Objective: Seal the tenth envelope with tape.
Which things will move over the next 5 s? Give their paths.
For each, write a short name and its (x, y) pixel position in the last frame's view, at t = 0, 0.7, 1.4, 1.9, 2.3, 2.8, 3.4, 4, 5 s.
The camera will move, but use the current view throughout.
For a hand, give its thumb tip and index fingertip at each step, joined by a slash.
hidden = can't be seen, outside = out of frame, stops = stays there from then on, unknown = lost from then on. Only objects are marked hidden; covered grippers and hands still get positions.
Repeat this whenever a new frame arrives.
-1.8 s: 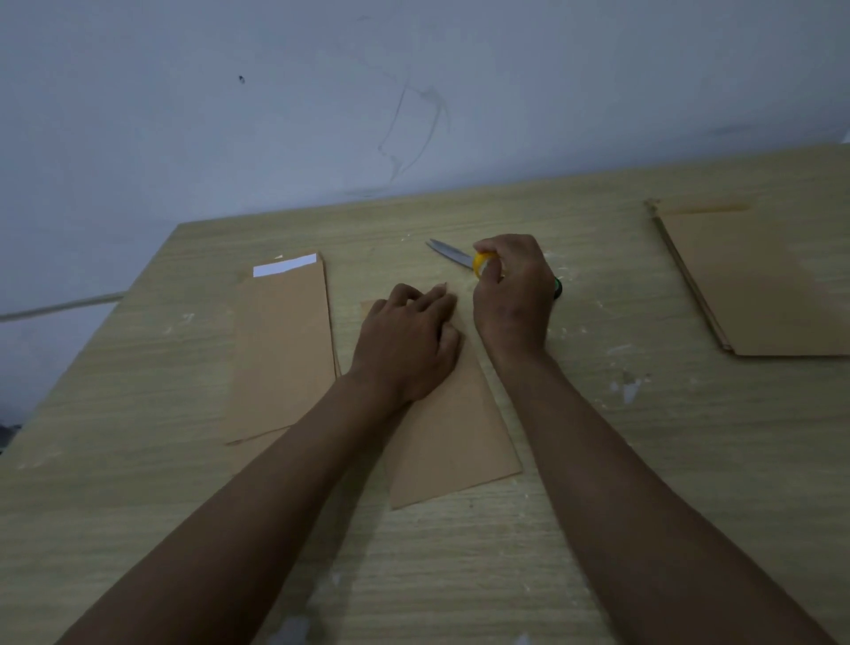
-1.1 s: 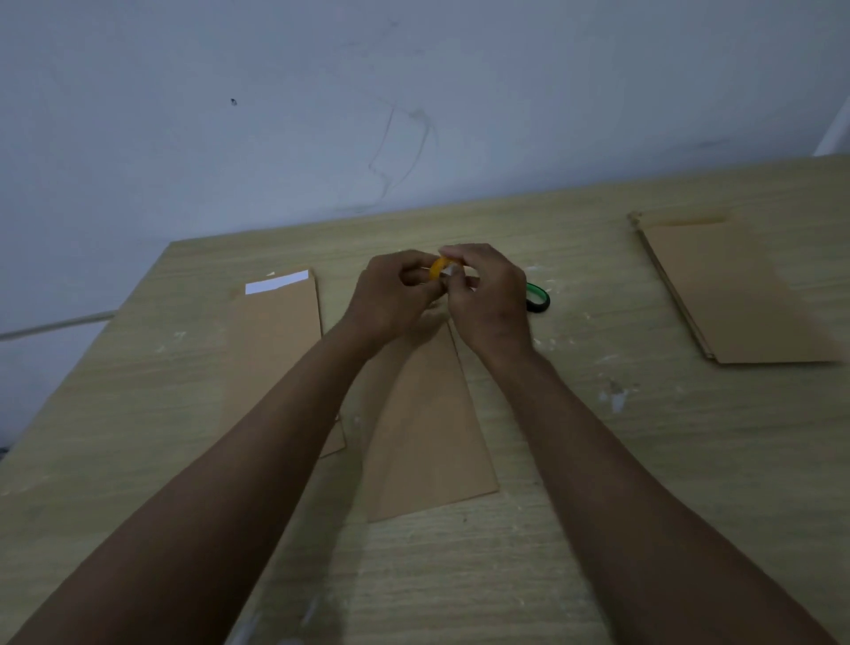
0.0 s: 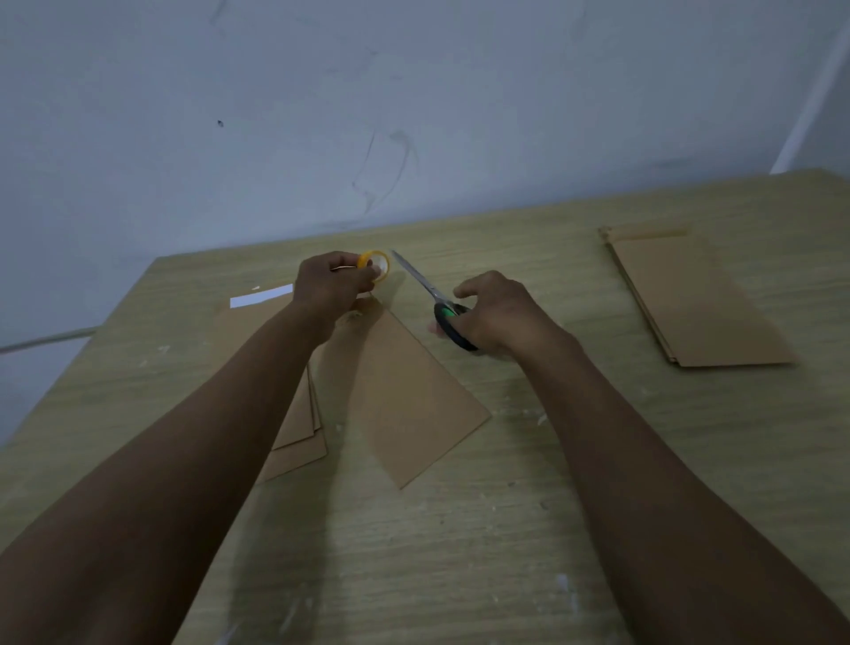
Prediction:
scissors with green and black handles: (442, 301) (443, 316) (407, 313) (408, 312) (440, 296) (449, 299) (472, 306) stops
left hand: (382, 269)/(374, 268) (359, 258)/(352, 261) (369, 260)/(360, 265) (370, 261)/(366, 268) (376, 267)/(373, 272) (391, 272)/(389, 282) (386, 300)/(391, 288) (342, 287)/(339, 277) (350, 284)/(344, 280)
right hand: (429, 322)/(456, 291) (434, 338)/(445, 333) (403, 333)/(416, 316) (400, 331)/(413, 318) (428, 313)/(456, 304) (456, 311)/(466, 286) (392, 262)/(383, 251) (371, 250)/(364, 243) (365, 254)/(362, 248)

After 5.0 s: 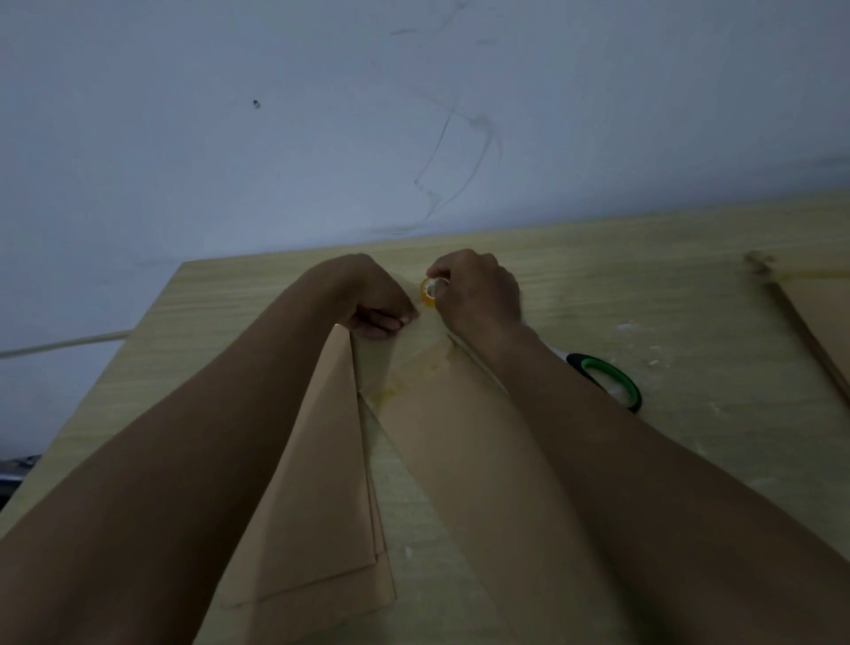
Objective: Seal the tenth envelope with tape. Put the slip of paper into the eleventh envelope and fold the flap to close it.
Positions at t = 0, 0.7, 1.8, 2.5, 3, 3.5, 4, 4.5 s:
brown paper envelope: (491, 472) (491, 472) (550, 446) outside outside outside stops
brown paper envelope: (316, 472) (316, 472) (316, 472) (316, 472) (316, 472) (316, 472) (316, 472) (283, 466)
left hand: (412, 316)/(406, 314) (415, 313)/(382, 307) (474, 283)/(448, 297) (842, 342)/(764, 302) outside/(832, 342) (599, 296)/(565, 269) (295, 375)/(269, 324) (265, 414)/(250, 396)
right hand: (433, 279)/(428, 269) (441, 277)/(426, 264) (529, 258)/(542, 219) outside outside (658, 289)/(660, 255) (335, 361)/(337, 317) (285, 400)/(323, 339)

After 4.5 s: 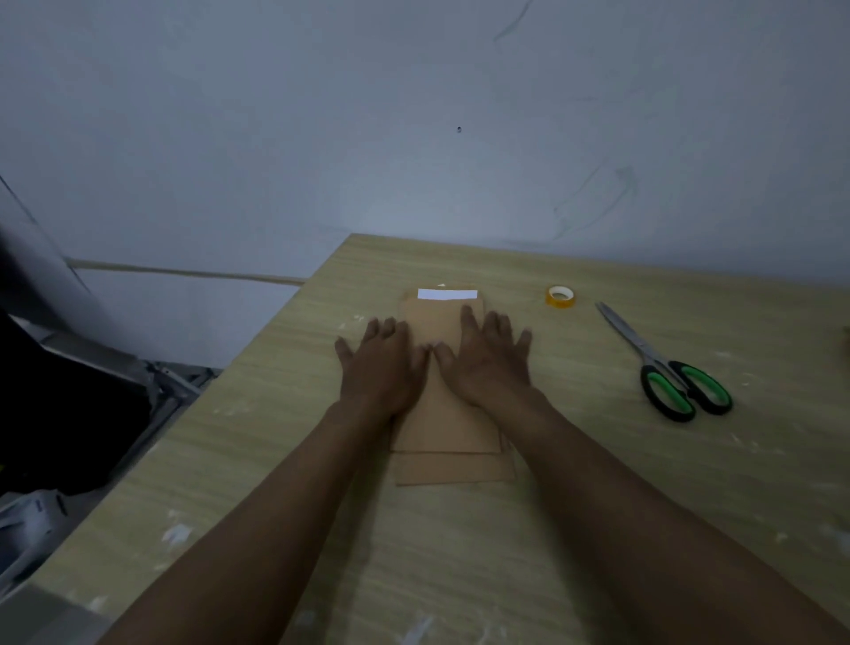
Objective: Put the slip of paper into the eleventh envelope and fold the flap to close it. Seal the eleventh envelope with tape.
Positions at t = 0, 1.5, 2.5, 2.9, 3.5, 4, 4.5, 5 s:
small yellow tape roll: (560, 297) (560, 297) (560, 297) (560, 297) (560, 297) (560, 297) (561, 294) (577, 276)
brown paper envelope: (441, 375) (640, 418) (631, 413) (625, 432) (603, 468) (608, 480) stops
white slip of paper: (448, 294) (639, 286) hidden hidden hidden hidden hidden hidden
left hand: (424, 342)/(406, 331) (607, 270)/(626, 275) (598, 265)/(617, 274) (606, 267)/(607, 297) (554, 343)/(572, 339) (563, 336)/(563, 327) (546, 281)/(538, 274) (559, 264)/(571, 270)
right hand: (438, 338)/(468, 305) (652, 294)/(653, 280) (640, 297)/(640, 296) (644, 317)/(639, 308) (640, 352)/(614, 343) (618, 336)/(609, 326) (565, 285)/(571, 281) (587, 270)/(580, 262)

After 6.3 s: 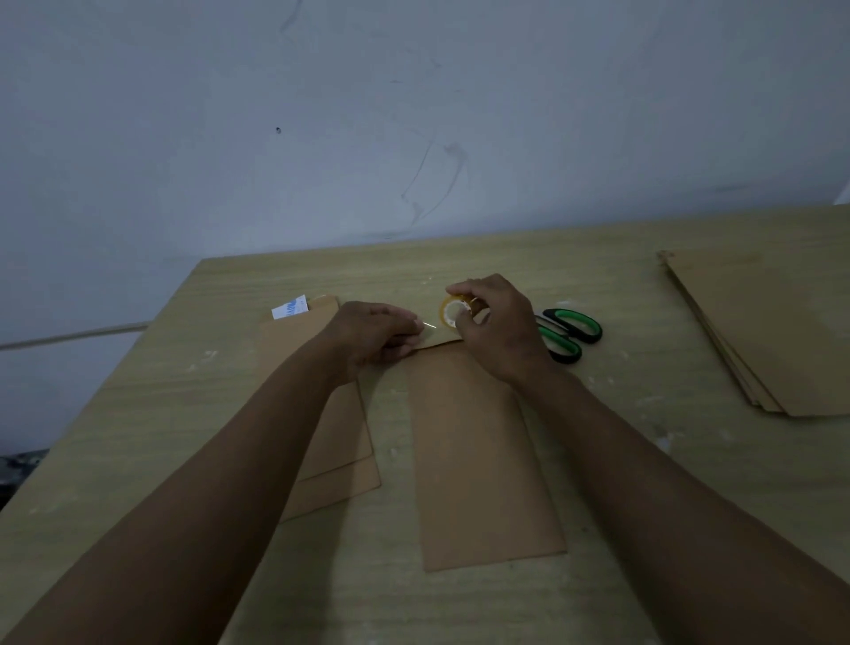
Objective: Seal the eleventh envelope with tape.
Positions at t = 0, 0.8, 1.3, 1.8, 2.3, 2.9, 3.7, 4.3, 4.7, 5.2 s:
small yellow tape roll: (456, 313) (459, 337) (458, 338) (457, 340) (457, 341) (487, 335) (486, 335) (508, 325) stops
left hand: (422, 329)/(418, 325) (404, 357)/(400, 355) (407, 358)/(403, 349) (405, 354)/(408, 349) (445, 353)/(427, 376) (435, 347)/(418, 373) (456, 368)/(439, 365) (457, 367)/(443, 363) (469, 365)/(450, 362) (477, 366)/(467, 354)
right hand: (466, 312)/(449, 291) (467, 332)/(447, 315) (466, 335)/(442, 319) (463, 336)/(439, 319) (466, 335)/(443, 318) (493, 333)/(477, 313) (494, 332)/(481, 303) (519, 326)/(506, 304) (514, 323)/(503, 306) (515, 331)/(503, 305)

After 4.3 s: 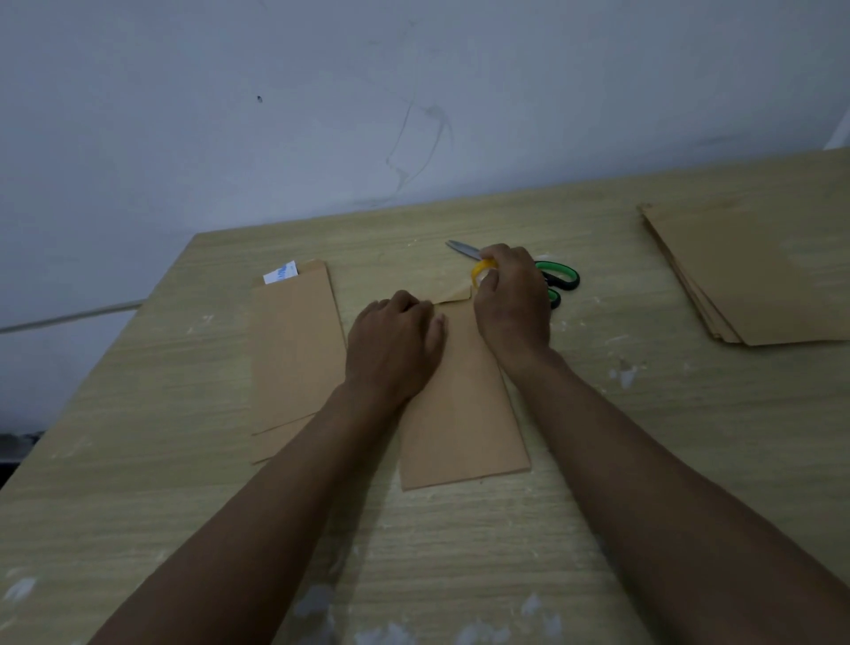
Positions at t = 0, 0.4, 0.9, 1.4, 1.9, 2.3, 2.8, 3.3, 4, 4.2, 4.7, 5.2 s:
small yellow tape roll: (483, 275) (481, 278) (482, 281) (496, 276) (492, 281) (494, 276) (486, 267) (489, 274) (494, 264) (493, 264) (481, 262) (469, 252)
brown paper envelope: (454, 390) (454, 389) (455, 390) (458, 391) (458, 391) (428, 394) (436, 395) stops
left hand: (436, 317)/(426, 316) (446, 313)/(432, 315) (454, 313)/(448, 306) (467, 321)/(444, 310) (467, 321)/(454, 306) (452, 324)/(444, 297) (455, 325)/(444, 305) (458, 322)/(452, 299) (479, 325)/(456, 297) (478, 317)/(461, 291) (460, 288)/(451, 264) (473, 259)/(463, 252)
right hand: (495, 276)/(483, 256) (490, 273)/(480, 258) (492, 282)/(480, 259) (506, 274)/(495, 252) (502, 274)/(489, 259) (504, 270)/(490, 256) (492, 263)/(488, 251) (496, 271)/(488, 253) (500, 260)/(492, 244) (501, 260)/(492, 245) (493, 263)/(478, 240) (529, 275)/(529, 267)

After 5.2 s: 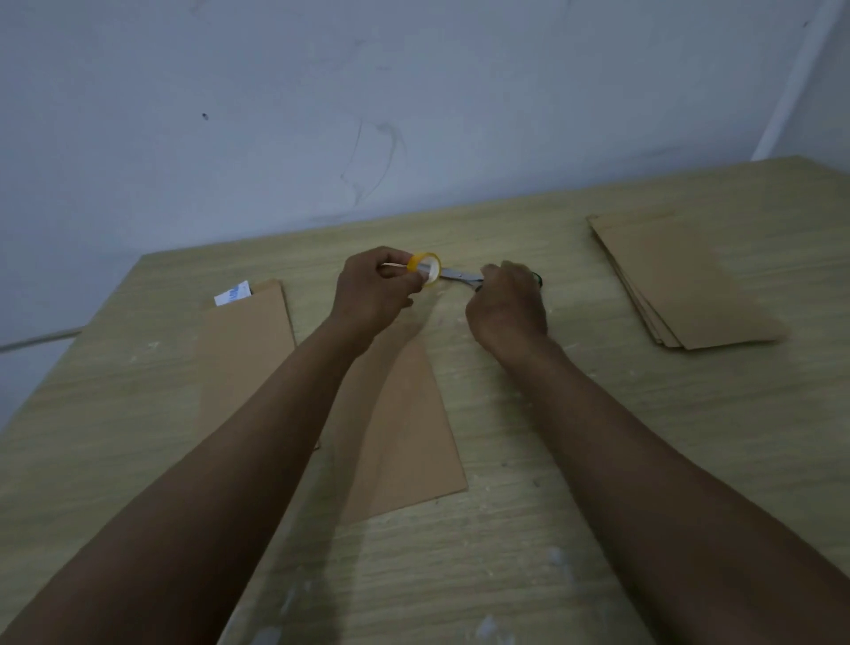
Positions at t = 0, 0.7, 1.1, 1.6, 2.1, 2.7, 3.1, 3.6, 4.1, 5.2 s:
small yellow tape roll: (424, 267) (401, 270) (397, 274) (398, 279) (406, 271) (398, 270) (395, 271) (409, 275) (398, 245) (390, 271)
scissors with green and black handles: (477, 279) (472, 295) (467, 321) (467, 350) (445, 340) (450, 336) (478, 311) (468, 356) stops
left hand: (427, 274)/(417, 268) (403, 269)/(388, 271) (399, 272)/(385, 273) (399, 270)/(388, 270) (406, 265)/(405, 269) (406, 270)/(406, 271) (410, 274)/(406, 273) (418, 303)/(419, 281) (395, 274)/(390, 253) (365, 297)/(350, 287)
right hand: (485, 288)/(485, 280) (472, 314)/(479, 304) (450, 339)/(470, 339) (455, 378)/(489, 388) (437, 374)/(459, 345) (456, 359)/(463, 338) (475, 329)/(488, 297) (452, 278)/(450, 259) (408, 237)/(398, 223) (394, 258)/(391, 251)

